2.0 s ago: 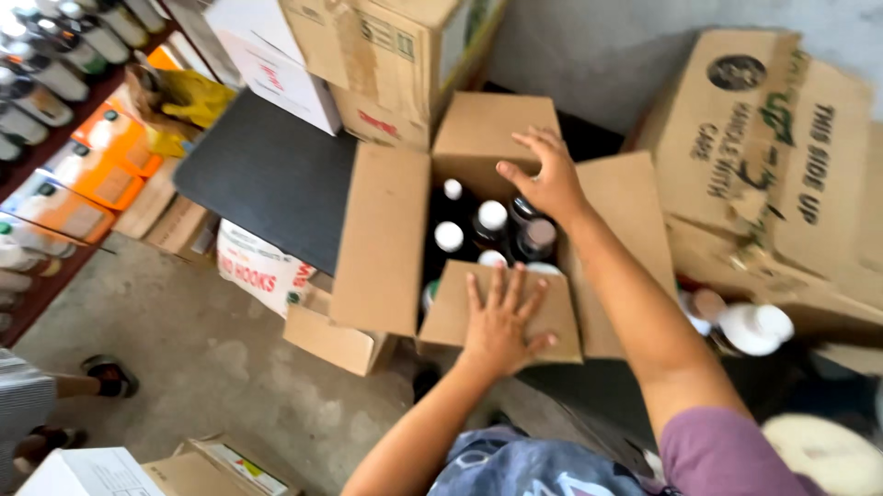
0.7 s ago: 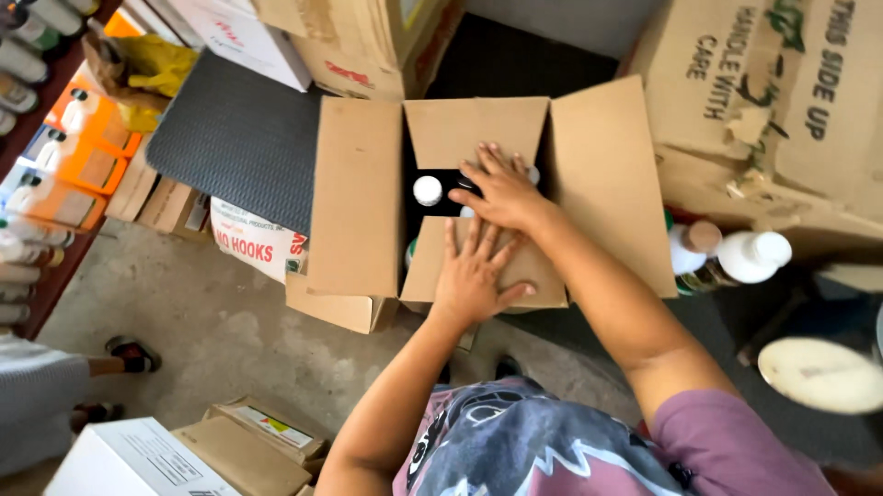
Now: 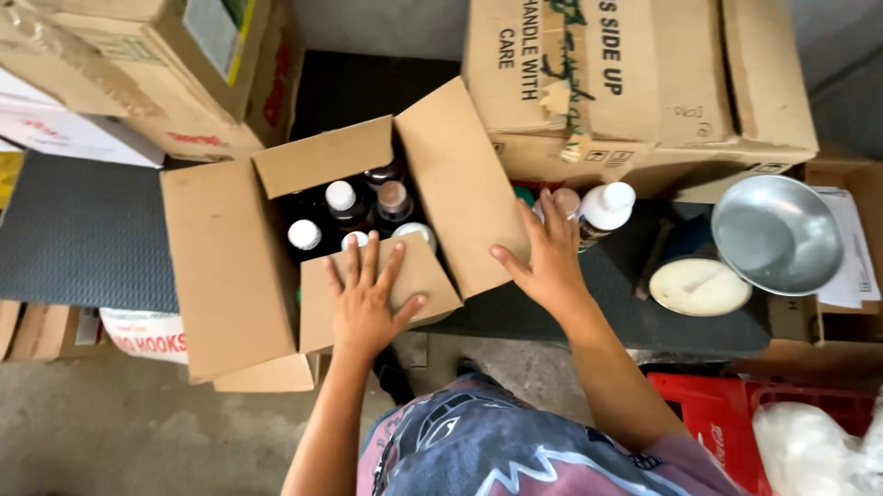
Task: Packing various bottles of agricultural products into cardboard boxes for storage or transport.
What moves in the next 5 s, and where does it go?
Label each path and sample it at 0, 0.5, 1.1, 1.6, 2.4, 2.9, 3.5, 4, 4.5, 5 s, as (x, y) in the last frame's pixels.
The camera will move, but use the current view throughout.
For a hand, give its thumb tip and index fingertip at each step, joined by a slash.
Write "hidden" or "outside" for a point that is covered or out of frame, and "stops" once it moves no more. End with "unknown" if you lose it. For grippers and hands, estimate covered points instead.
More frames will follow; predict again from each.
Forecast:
small cardboard box of bottles: (356, 231) (326, 239) (323, 235) (319, 221) (331, 147) (331, 80) (338, 53) (344, 60) (360, 135) (360, 135)
white bottle with green cap: (521, 200) (521, 200) (521, 200) (521, 200) (521, 200) (521, 200) (521, 200) (521, 200) (521, 200) (523, 233)
pale bottle with tan cap: (560, 207) (560, 207) (560, 207) (560, 207) (560, 207) (560, 207) (560, 207) (560, 207) (560, 207) (534, 235)
left hand: (426, 297)/(398, 241) (383, 298)/(358, 259) (230, 350)/(180, 359) (351, 348)/(311, 292) (322, 272)/(315, 208) (323, 186)/(315, 114) (327, 149)/(312, 74) (341, 166)/(294, 109) (411, 272)/(382, 228) (519, 240)/(516, 197)
right hand: (494, 251)/(523, 202) (370, 275)/(364, 231) (322, 285)/(328, 228) (365, 280)/(367, 219) (363, 260)/(380, 197) (352, 148)/(376, 108) (354, 114)/(378, 74) (361, 112)/(386, 74) (372, 236)/(388, 190) (538, 242)/(553, 202)

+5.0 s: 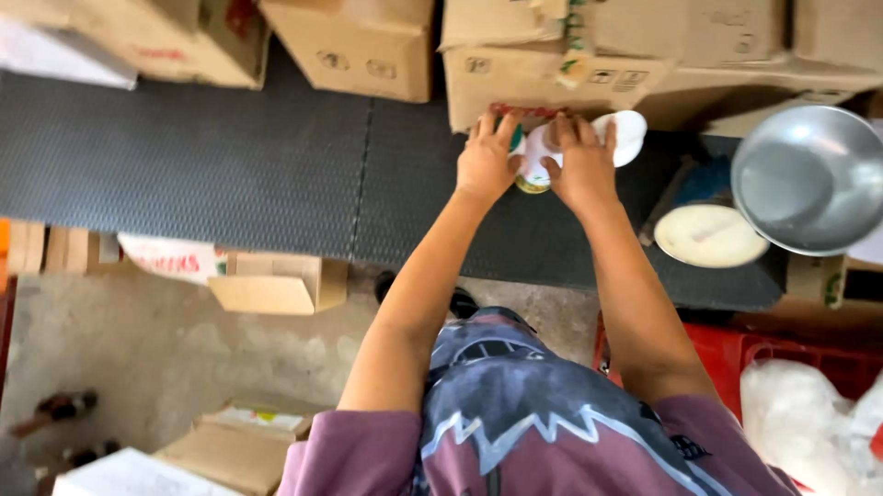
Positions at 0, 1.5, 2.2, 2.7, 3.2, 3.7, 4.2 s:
white bottle with green cap: (508, 145) (382, 124) (361, 130) stops
pale bottle with tan cap: (541, 156) (408, 143) (430, 146) (428, 151) (429, 152) (419, 146) (401, 161)
white bottle with dark label: (620, 139) (620, 139) (594, 143) (539, 150) (465, 144) (453, 144) (453, 153)
left hand: (522, 161)/(518, 109) (384, 134)/(377, 89) (444, 143)/(444, 98) (418, 132)/(434, 124) (420, 136)/(434, 122) (423, 154)/(428, 130) (361, 259)/(330, 236)
right hand: (545, 164)/(563, 115) (409, 150)/(421, 91) (581, 148)/(654, 108) (522, 160)/(572, 120) (455, 157)/(492, 108) (443, 159)/(473, 126) (377, 255)/(365, 224)

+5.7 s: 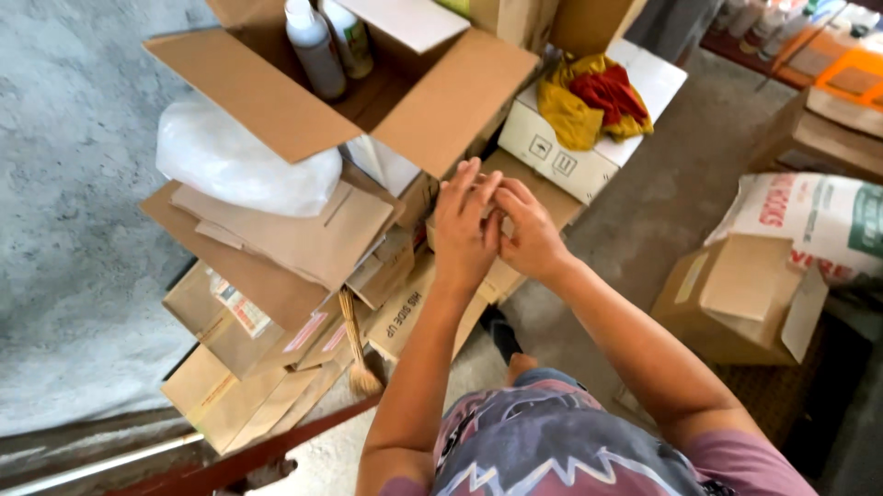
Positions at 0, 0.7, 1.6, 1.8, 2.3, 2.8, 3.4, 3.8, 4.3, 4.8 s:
grey Hedonal bottle with orange label: (316, 52) (316, 52) (338, 73) (340, 73) (357, 7) (469, 187) (607, 299) (681, 340) (803, 409) outside
left hand: (494, 211)/(495, 176) (377, 100)/(356, 63) (342, 63)/(320, 53) (354, 60)/(327, 56) outside (379, 136)/(387, 109) (594, 218)/(602, 200) (692, 249)/(700, 234) (859, 333)/(860, 318) outside
right hand: (497, 222)/(481, 187) (409, 129)/(390, 99) (419, 124)/(416, 112) (414, 123)/(413, 113) (409, 113)/(400, 105) (499, 143)/(444, 179) (653, 290)/(574, 286) (735, 341)/(642, 319) (866, 436)/(751, 373) outside

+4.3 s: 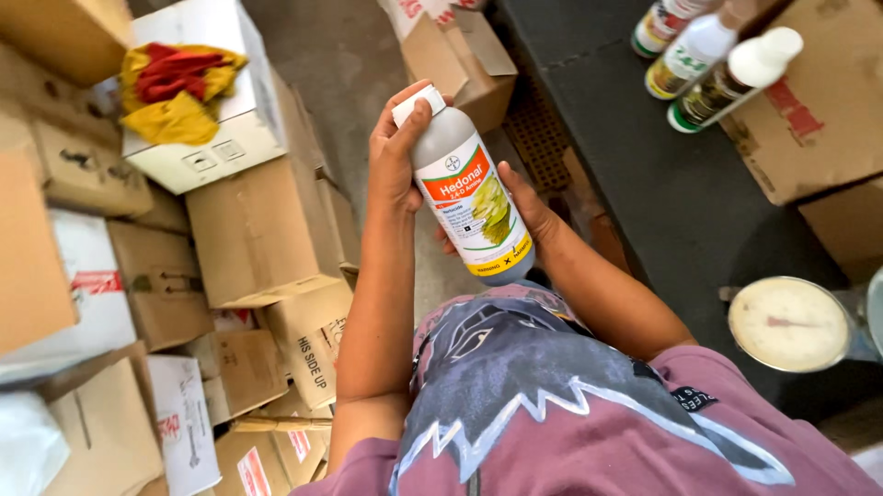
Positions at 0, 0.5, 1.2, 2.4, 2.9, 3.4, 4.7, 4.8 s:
grey Hedonal bottle with orange label: (466, 189) (622, 138) (774, 154) (770, 150) (782, 124) (765, 120) hidden hidden
left hand: (421, 103)/(426, 84) (605, 55)/(597, 43) (783, 135)/(797, 94) (731, 171)/(787, 135) (759, 139)/(806, 104) (736, 144)/(788, 101) (277, 281)/(196, 278) (238, 301)/(148, 309)
right hand: (509, 158)/(438, 193) (664, 123)/(586, 140) (737, 187)/(738, 154) (693, 182)/(747, 165) (704, 162)/(763, 143) (691, 157)/(720, 146) (289, 275)/(256, 249) (253, 291)/(212, 270)

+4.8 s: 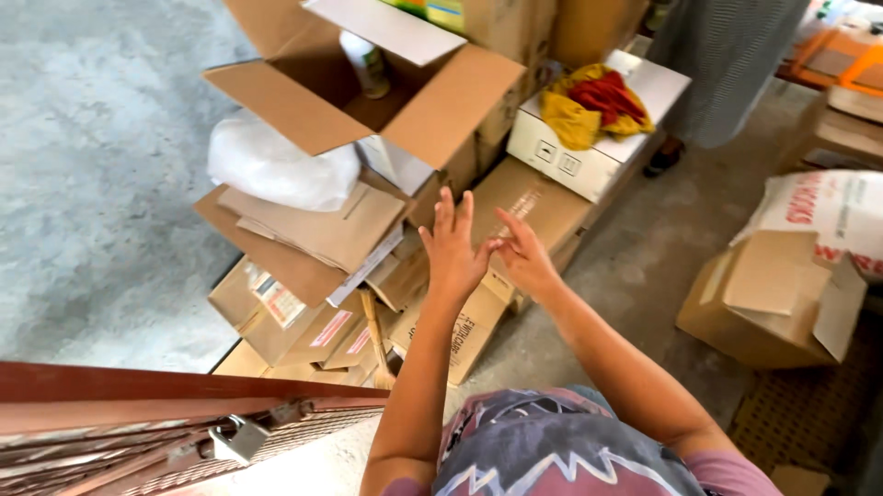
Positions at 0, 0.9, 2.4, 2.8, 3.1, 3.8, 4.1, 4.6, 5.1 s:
white bottle with green-yellow label: (366, 65) (366, 65) hidden (363, 43) (394, 32) (503, 249) (584, 276) (827, 363) outside
left hand: (498, 242)/(466, 194) (397, 130)/(382, 106) (361, 93)/(354, 94) (364, 38)/(334, 46) (337, 24)/(315, 31) (452, 179)/(455, 180) (562, 198)/(557, 195) (818, 290)/(806, 280) outside
right hand: (500, 246)/(500, 212) (411, 114)/(385, 84) (402, 141)/(389, 86) (404, 127)/(398, 66) (476, 70)/(461, 48) (552, 250)/(479, 277) (625, 295)/(533, 292) (781, 407)/(717, 351) outside

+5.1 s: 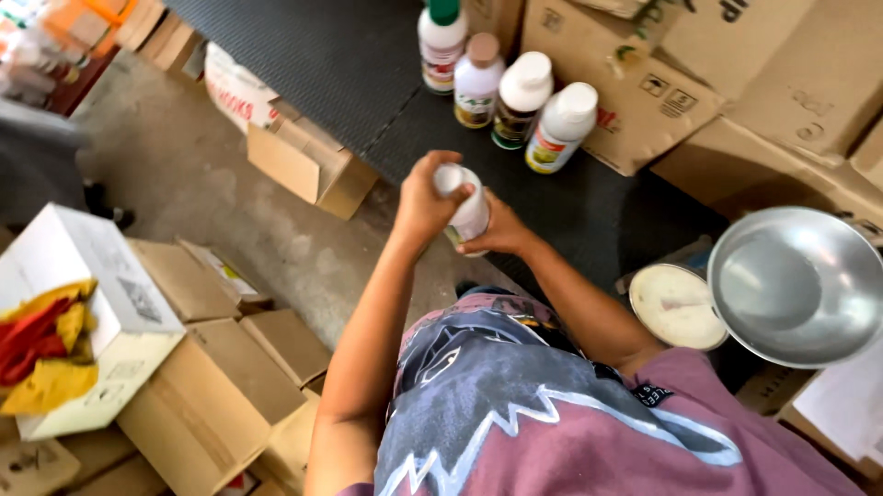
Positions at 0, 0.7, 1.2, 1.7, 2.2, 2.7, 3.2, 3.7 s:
pale bottle with tan cap: (477, 83) (477, 83) (477, 83) (477, 83) (477, 83) (477, 83) (478, 111) (466, 121)
white bottle with dark label: (520, 101) (520, 101) (520, 101) (520, 101) (520, 101) (520, 101) (507, 125) (511, 118)
white bottle with green-yellow label: (462, 207) (511, 146) (502, 129) (505, 115) (500, 122) (494, 97) stops
left hand: (468, 183)/(452, 156) (506, 168)/(515, 146) (505, 165)/(519, 137) (510, 159)/(529, 129) (510, 160)/(526, 127) (493, 158)/(504, 114) (474, 88)/(479, 29) (457, 107)/(462, 68)
right hand: (460, 249)/(463, 190) (512, 210)/(542, 163) (496, 194)/(541, 151) (497, 179)/(548, 144) (501, 180)/(554, 146) (513, 152)/(574, 120) (492, 94)/(506, 52) (508, 87)/(506, 60)

